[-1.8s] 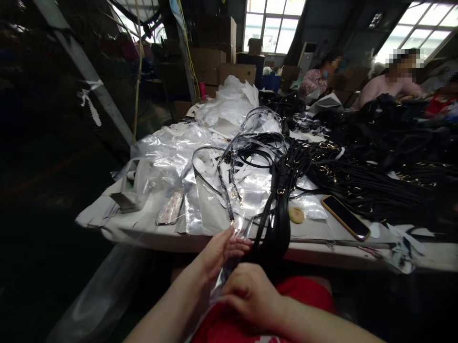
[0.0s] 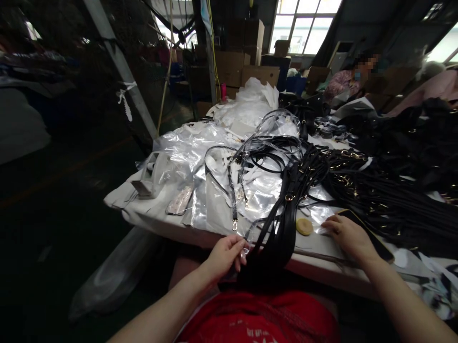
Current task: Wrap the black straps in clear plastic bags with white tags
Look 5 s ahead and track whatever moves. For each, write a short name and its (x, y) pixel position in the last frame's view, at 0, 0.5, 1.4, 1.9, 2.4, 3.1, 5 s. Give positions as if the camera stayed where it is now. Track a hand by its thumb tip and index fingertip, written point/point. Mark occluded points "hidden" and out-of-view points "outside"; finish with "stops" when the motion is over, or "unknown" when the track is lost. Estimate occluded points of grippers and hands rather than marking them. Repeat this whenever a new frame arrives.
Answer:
long clear plastic sleeve: (243, 255) (262, 283) (232, 275) (245, 270) (239, 274) (241, 280) (246, 278)
left hand: (248, 240)/(248, 250) (248, 311)/(257, 321) (221, 235)/(236, 238) (243, 277)/(255, 279) (241, 268)/(242, 278) (242, 276)/(241, 283) (248, 283)/(248, 289)
right hand: (331, 231)/(321, 228) (265, 225)/(259, 229) (234, 285)/(245, 303) (251, 262)/(247, 255) (244, 264)/(244, 258) (245, 264)/(251, 273) unknown

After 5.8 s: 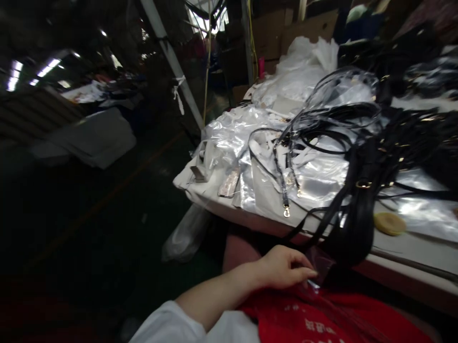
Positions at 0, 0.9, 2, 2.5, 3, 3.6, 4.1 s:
long clear plastic sleeve: (317, 272) (314, 259) (345, 264) (340, 270) (320, 260) (308, 256) (335, 281)
black strap with gold clasps: hidden hidden (359, 186) (341, 212) (354, 212) (435, 240) hidden
left hand: (318, 276)/(316, 277) (319, 265)/(313, 272) (340, 279)/(339, 283) (333, 287)/(329, 290) (319, 266)/(319, 275) (306, 259)/(304, 264) (325, 296)/(324, 298)

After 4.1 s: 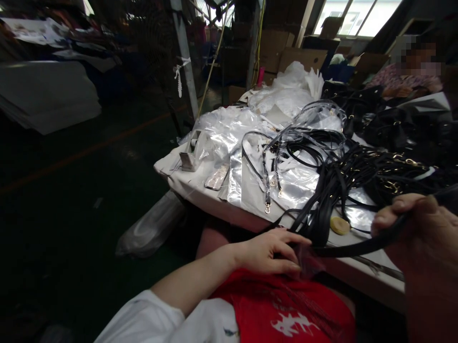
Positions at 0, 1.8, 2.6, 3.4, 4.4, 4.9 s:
long clear plastic sleeve: (306, 262) (290, 249) (291, 237) (282, 239) (289, 240) (276, 227)
black strap with gold clasps: hidden (369, 238) (321, 211) (314, 209) (340, 214) (314, 200)
left hand: (297, 273)/(296, 276) (288, 249)/(293, 254) (287, 230)/(293, 239) (282, 229)/(283, 243) (285, 232)/(290, 243) (272, 219)/(270, 234)

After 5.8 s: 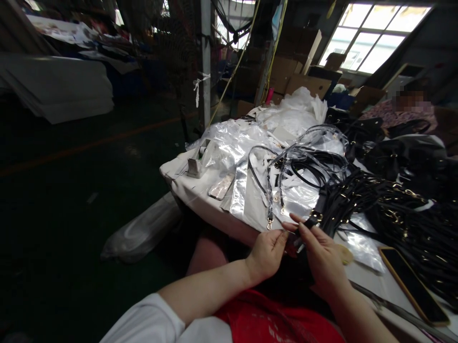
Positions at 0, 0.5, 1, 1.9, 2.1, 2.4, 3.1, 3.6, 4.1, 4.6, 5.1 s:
long clear plastic sleeve: (290, 245) (283, 253) (277, 239) (305, 237) (311, 237) (316, 239) (306, 253) (319, 247) (313, 257) (313, 253) (308, 258)
black strap with gold clasps: (308, 225) (308, 235) (312, 233) (326, 224) (327, 225) (326, 229) (319, 235) (343, 220) (367, 232) (363, 225) (368, 214)
left hand: (289, 233)/(293, 250) (282, 242)/(276, 262) (277, 228)/(276, 243) (305, 219)/(304, 235) (311, 221)/(309, 240) (318, 230)/(319, 252) (309, 254)/(318, 241) (330, 237)/(331, 230) (362, 242)/(355, 231) (349, 220)/(351, 220) (368, 230)/(351, 233)
right hand: (300, 225)/(292, 216) (317, 227)/(314, 224) (325, 230)/(314, 218) (345, 220)/(335, 214) (345, 218)/(333, 215) (339, 219)/(329, 216) (326, 229)/(319, 230) (332, 224)/(328, 233) (391, 221)/(363, 212) (382, 218)/(361, 206) (400, 202)/(370, 194)

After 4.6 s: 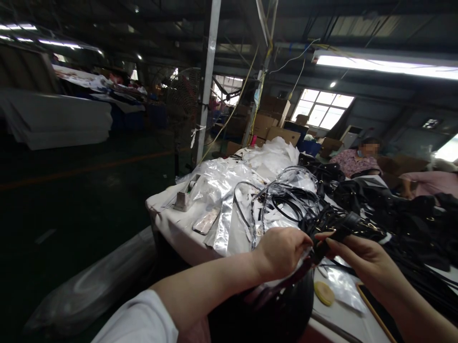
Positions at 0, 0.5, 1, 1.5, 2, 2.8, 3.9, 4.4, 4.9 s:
long clear plastic sleeve: (286, 282) (280, 288) (278, 287) (290, 281) (295, 260) (274, 252) (260, 226) (262, 271) (264, 337)
black strap with gold clasps: (318, 251) (320, 242) (316, 249) (312, 246) (311, 231) (285, 241) (260, 226) (261, 271) (263, 337)
left hand: (309, 247)/(312, 247) (321, 254)/(314, 260) (312, 248)/(307, 266) (311, 237)/(315, 255) (311, 217)/(312, 234) (346, 174)/(340, 195) unknown
right hand: (327, 242)/(316, 235) (337, 230)/(322, 224) (336, 222)/(314, 223) (320, 224)/(299, 221) (331, 206)/(315, 205) (405, 132)/(349, 154) outside unknown

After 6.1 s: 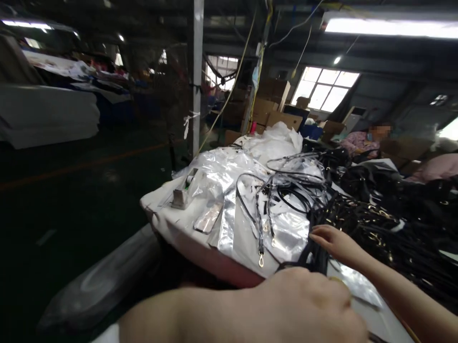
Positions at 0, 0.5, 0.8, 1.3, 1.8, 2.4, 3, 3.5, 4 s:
long clear plastic sleeve: hidden hidden hidden (293, 232) (303, 253) (296, 269) (299, 275) stops
right hand: (313, 231)/(313, 235) (313, 248)/(311, 248) (289, 233)/(291, 225) (296, 227)/(295, 228) (309, 234)/(306, 238) (301, 271)/(296, 277) (279, 323)/(286, 335) (280, 309)/(274, 292) (280, 312)/(285, 319)

